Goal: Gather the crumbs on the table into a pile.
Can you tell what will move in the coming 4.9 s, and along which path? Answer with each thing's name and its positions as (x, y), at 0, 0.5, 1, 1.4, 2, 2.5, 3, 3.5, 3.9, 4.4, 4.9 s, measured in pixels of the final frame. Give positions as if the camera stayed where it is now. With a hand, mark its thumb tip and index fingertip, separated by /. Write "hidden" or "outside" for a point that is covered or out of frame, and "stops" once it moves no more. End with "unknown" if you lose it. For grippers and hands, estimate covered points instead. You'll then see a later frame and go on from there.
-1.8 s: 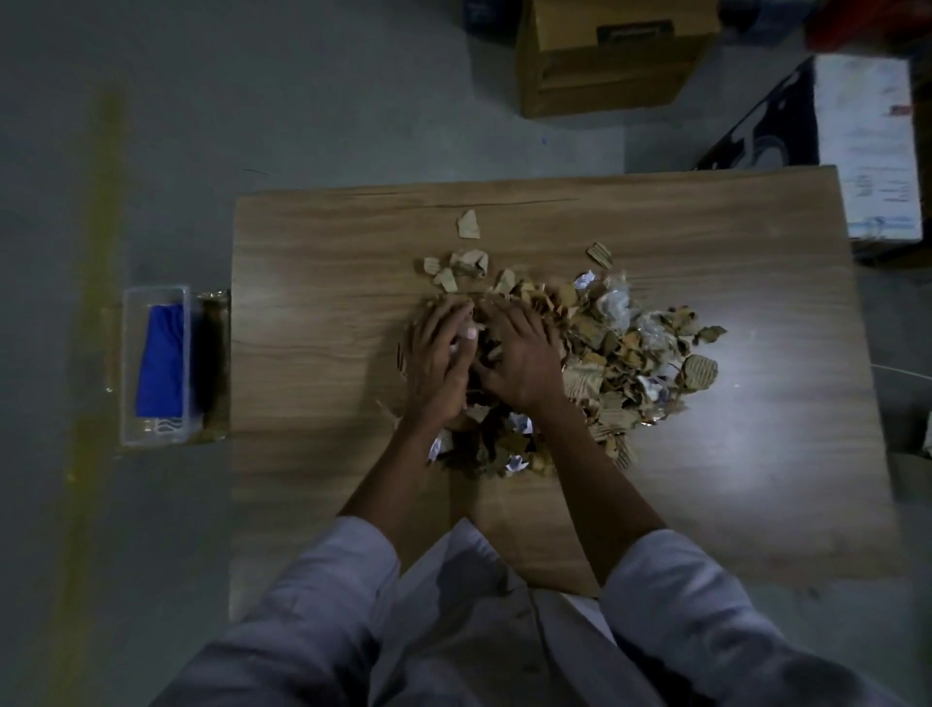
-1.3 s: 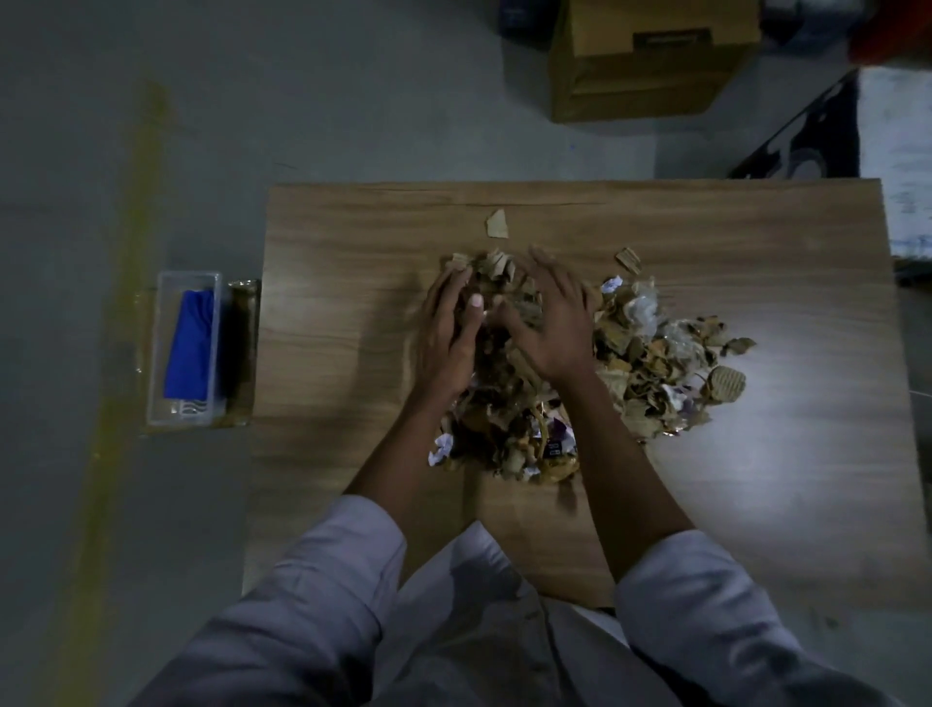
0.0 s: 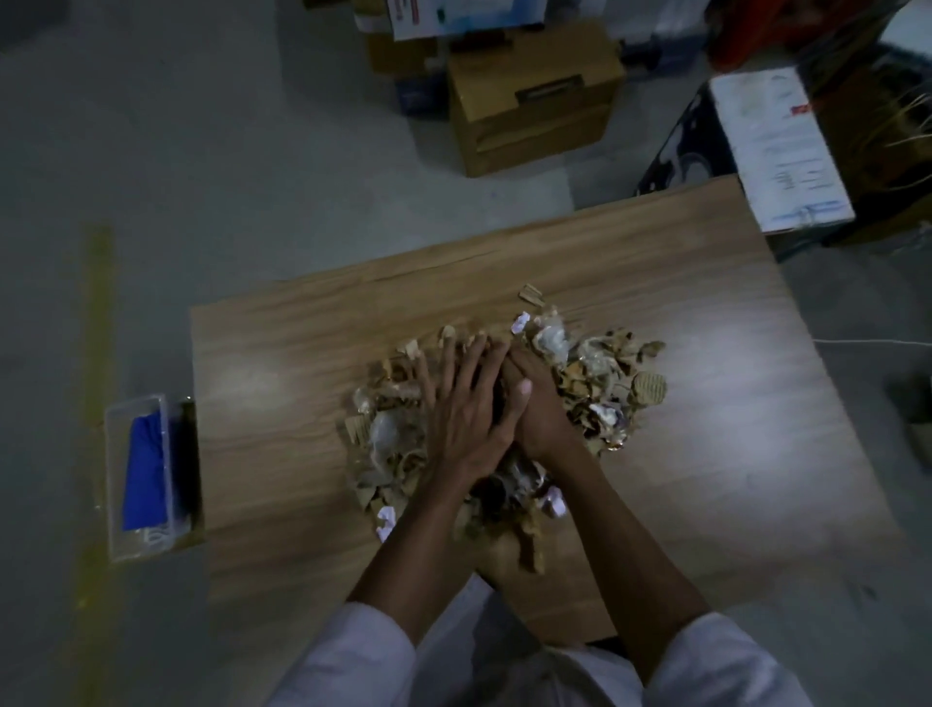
pile of cardboard and wrapper scraps: (495, 415) (492, 420) (497, 426) (528, 430) (524, 459) (491, 482) (488, 460) (489, 451) (491, 460) (491, 466) (505, 448)
handful of cardboard and wrapper scraps: hidden hidden hidden hidden hidden hidden hidden (500, 514) (513, 513) (533, 507) (569, 506)
left hand: (522, 381)/(501, 340) (574, 406)/(535, 355) (573, 413)/(542, 355) (592, 451)/(548, 404) (474, 583)/(453, 566) (427, 559)/(366, 522) (459, 523)/(452, 488) (460, 514)/(488, 504) (461, 506)/(501, 518) (507, 487)/(526, 520) (455, 468)/(468, 482)
right hand: (485, 373)/(480, 349) (592, 357)/(611, 327) (573, 387)/(571, 351) (621, 428)/(615, 389) (580, 536)/(581, 469) (514, 565)/(561, 491) (475, 526)/(524, 478) (477, 515)/(513, 506) (501, 508)/(532, 510) (501, 525)/(528, 493) (608, 511)/(605, 496)

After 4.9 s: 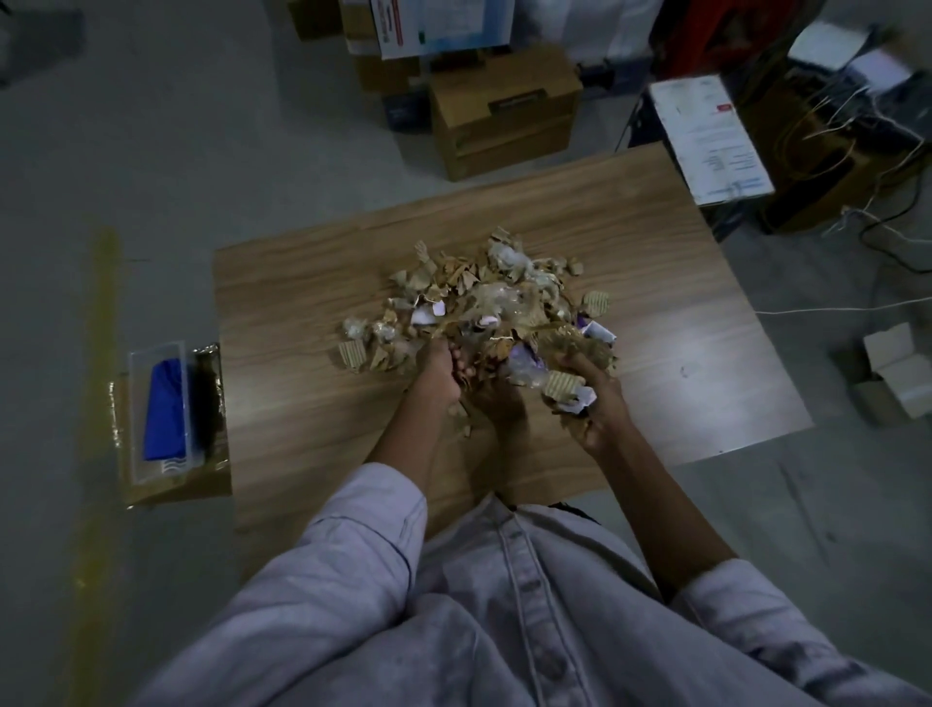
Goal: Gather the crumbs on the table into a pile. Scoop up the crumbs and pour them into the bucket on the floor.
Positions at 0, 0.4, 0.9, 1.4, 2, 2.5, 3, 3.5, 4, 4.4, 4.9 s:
pile of cardboard and wrapper scraps: (478, 303) (473, 305) (472, 304) (462, 316) stops
handful of cardboard and wrapper scraps: (532, 367) (530, 356) (528, 347) (539, 346) (544, 338) (541, 327) (551, 324) (555, 335) (691, 324) (834, 260) (778, 302)
left hand: (441, 349)/(451, 350) (493, 328)/(507, 332) (462, 321)/(476, 318) (487, 321)/(493, 340) (528, 338)/(562, 346) (509, 304)/(549, 316) (557, 305)/(559, 311) (562, 292)/(563, 305) (744, 305)/(731, 302) outside/(922, 207) (854, 248)/(859, 259)
right hand: (560, 361)/(561, 366) (546, 378)/(543, 347) (542, 389)/(549, 362) (556, 362)/(568, 341) (532, 348)/(550, 333) (525, 337)/(561, 290) (563, 306)/(599, 303) (600, 355)/(552, 351) (747, 317)/(718, 301) outside/(911, 218) (862, 258)/(851, 254)

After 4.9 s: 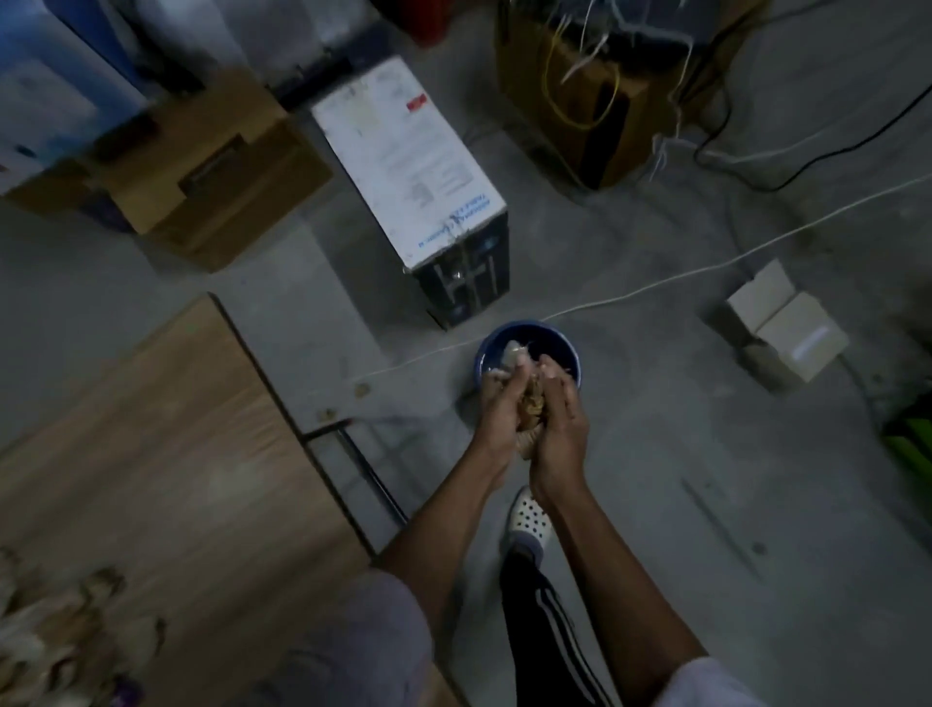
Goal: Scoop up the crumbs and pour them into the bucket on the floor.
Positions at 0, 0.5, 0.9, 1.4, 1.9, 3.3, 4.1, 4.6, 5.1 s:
pile of cardboard and wrapper scraps: (58, 641) (58, 641) (58, 641) (58, 641) (58, 641) (58, 641) outside outside outside
handful of cardboard and wrapper scraps: (524, 396) (527, 384) (522, 369) (517, 389) (517, 389) hidden hidden hidden hidden
left hand: (529, 365)/(544, 375) (534, 350)/(532, 362) (554, 355)/(505, 360) (531, 371)/(528, 382) (492, 365)/(494, 382) outside outside outside outside
right hand: (545, 377)/(540, 361) (549, 356)/(542, 362) (576, 356)/(544, 363) (540, 367)/(530, 369) (522, 379)/(511, 377) outside outside outside outside

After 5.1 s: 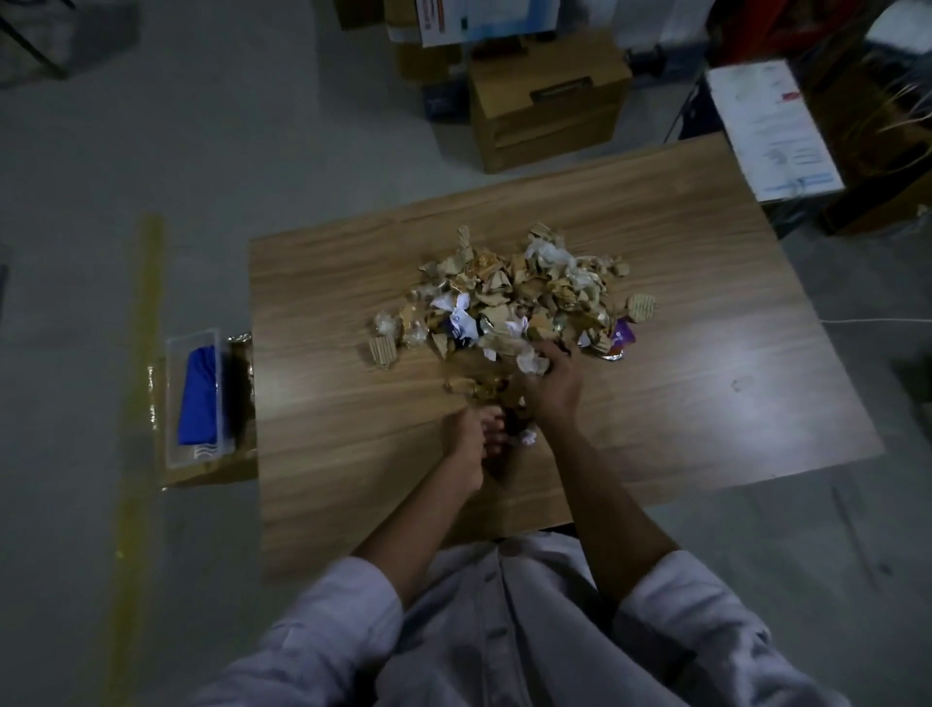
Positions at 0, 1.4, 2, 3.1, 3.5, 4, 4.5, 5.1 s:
handful of cardboard and clear plastic scraps: (524, 372) (567, 351) (575, 324) (830, 400) outside outside (849, 350) (739, 346)
left hand: (487, 419)/(502, 416) (548, 352)/(558, 362) (534, 315)/(585, 313) outside/(904, 405) outside outside (912, 303)/(919, 310) (771, 313)/(771, 325)
right hand: (511, 363)/(522, 354) (553, 354)/(555, 335) (565, 331)/(581, 317) (918, 418)/outside outside outside (917, 305)/(908, 312) (806, 305)/(792, 323)

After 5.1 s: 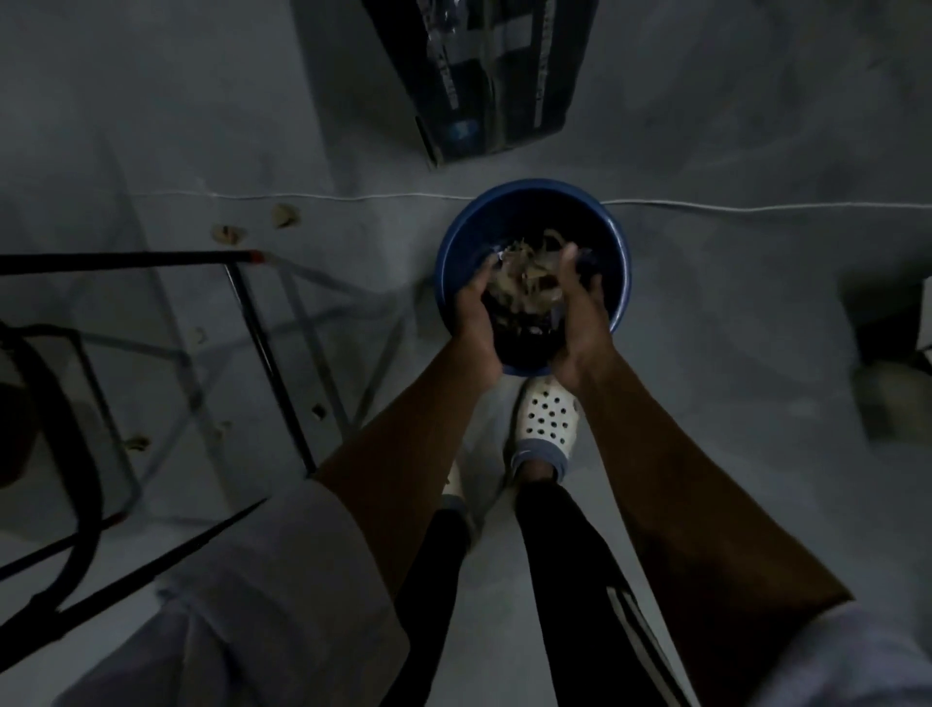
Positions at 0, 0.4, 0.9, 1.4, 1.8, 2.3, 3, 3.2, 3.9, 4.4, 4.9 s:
left hand: (494, 262)/(519, 278) (346, 294)/(433, 286) unknown
right hand: (558, 245)/(578, 264) (610, 308)/(472, 316) unknown

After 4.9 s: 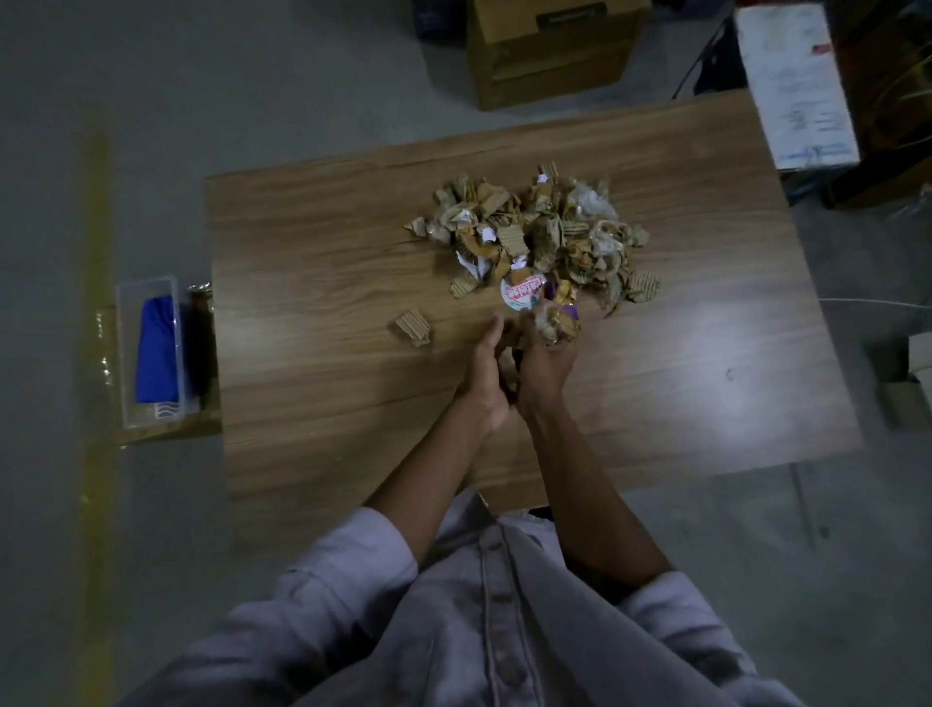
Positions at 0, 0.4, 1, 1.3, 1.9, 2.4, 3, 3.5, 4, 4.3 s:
handful of cardboard and paper scraps: (527, 343) (521, 344) (524, 355) (549, 357) (547, 366) (555, 379) (410, 406) (415, 393) (378, 384) (383, 372)
left hand: (509, 317)/(539, 333) (510, 295)/(532, 328) (528, 325)/(546, 331) (561, 311)/(579, 335) (540, 330)/(553, 347) (555, 344)/(565, 369) (395, 356)/(419, 384) (411, 341)/(423, 376) (352, 359)/(367, 379) (343, 353)/(368, 334)
right hand: (522, 321)/(526, 316) (503, 345)/(498, 326) (516, 362)/(499, 356) unknown

